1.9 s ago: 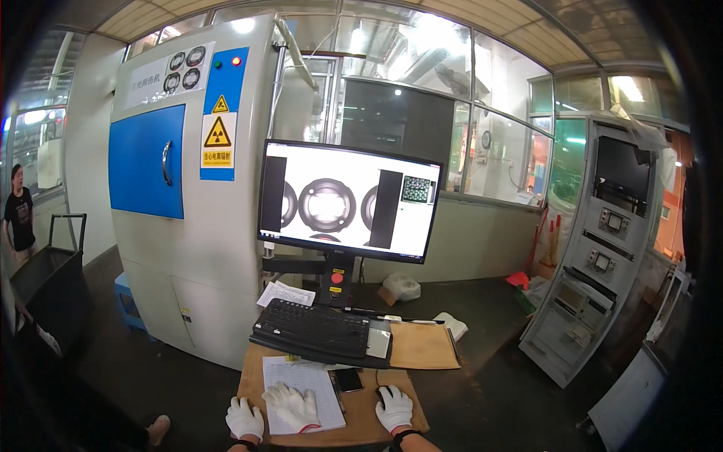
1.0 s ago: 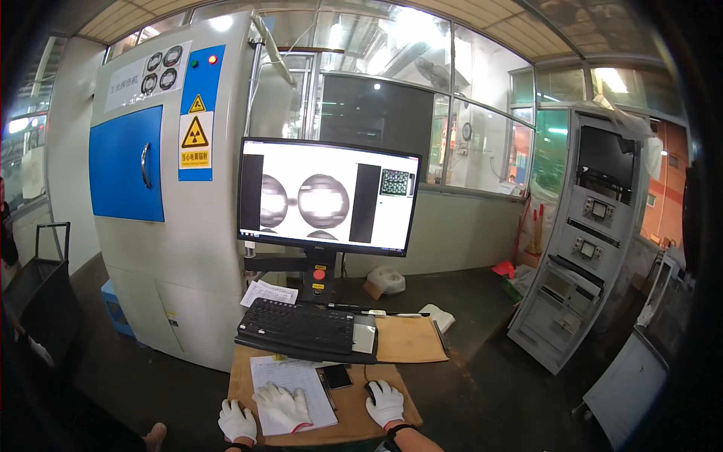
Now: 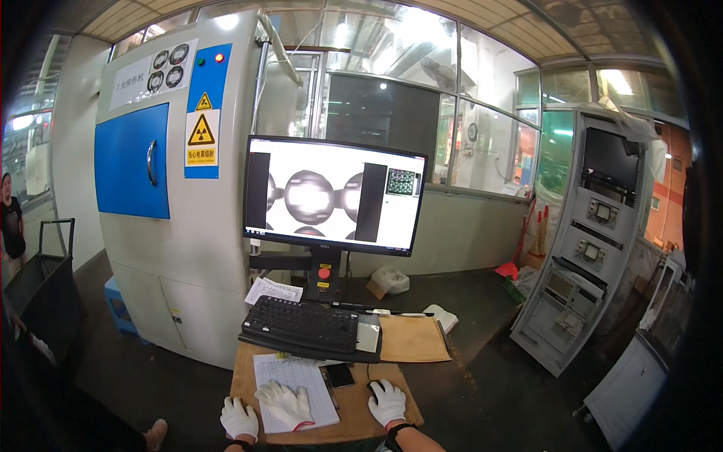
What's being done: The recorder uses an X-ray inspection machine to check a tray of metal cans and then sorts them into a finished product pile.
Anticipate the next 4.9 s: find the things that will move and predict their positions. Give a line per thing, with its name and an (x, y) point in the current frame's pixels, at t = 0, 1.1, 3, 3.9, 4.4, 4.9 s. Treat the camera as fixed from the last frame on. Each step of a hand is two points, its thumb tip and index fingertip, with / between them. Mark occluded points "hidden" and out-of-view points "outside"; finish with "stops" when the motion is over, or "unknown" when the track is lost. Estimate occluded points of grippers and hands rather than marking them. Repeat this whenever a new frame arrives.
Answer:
left hand: (250, 410)/(238, 402) (249, 409)/(238, 402) outside/(148, 451) (210, 447)/(203, 433) outside outside
right hand: (371, 398)/(372, 385) (370, 397)/(372, 384) (381, 393)/(395, 375) (373, 394)/(388, 377) (372, 401)/(386, 386) (369, 392)/(385, 375)

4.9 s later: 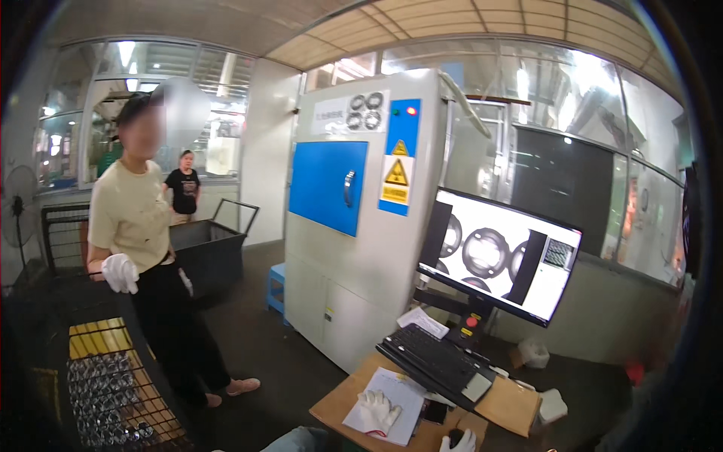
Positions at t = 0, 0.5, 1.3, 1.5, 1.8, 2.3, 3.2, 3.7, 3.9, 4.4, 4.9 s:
left hand: outside outside outside outside outside (265, 379)/(267, 379) (347, 403)/(343, 398) stops
right hand: (446, 437)/(469, 429) (441, 442)/(465, 433) (448, 451)/(469, 440) outside/(468, 444) (443, 442)/(462, 432) (444, 448)/(462, 435) (441, 447)/(454, 435) stops

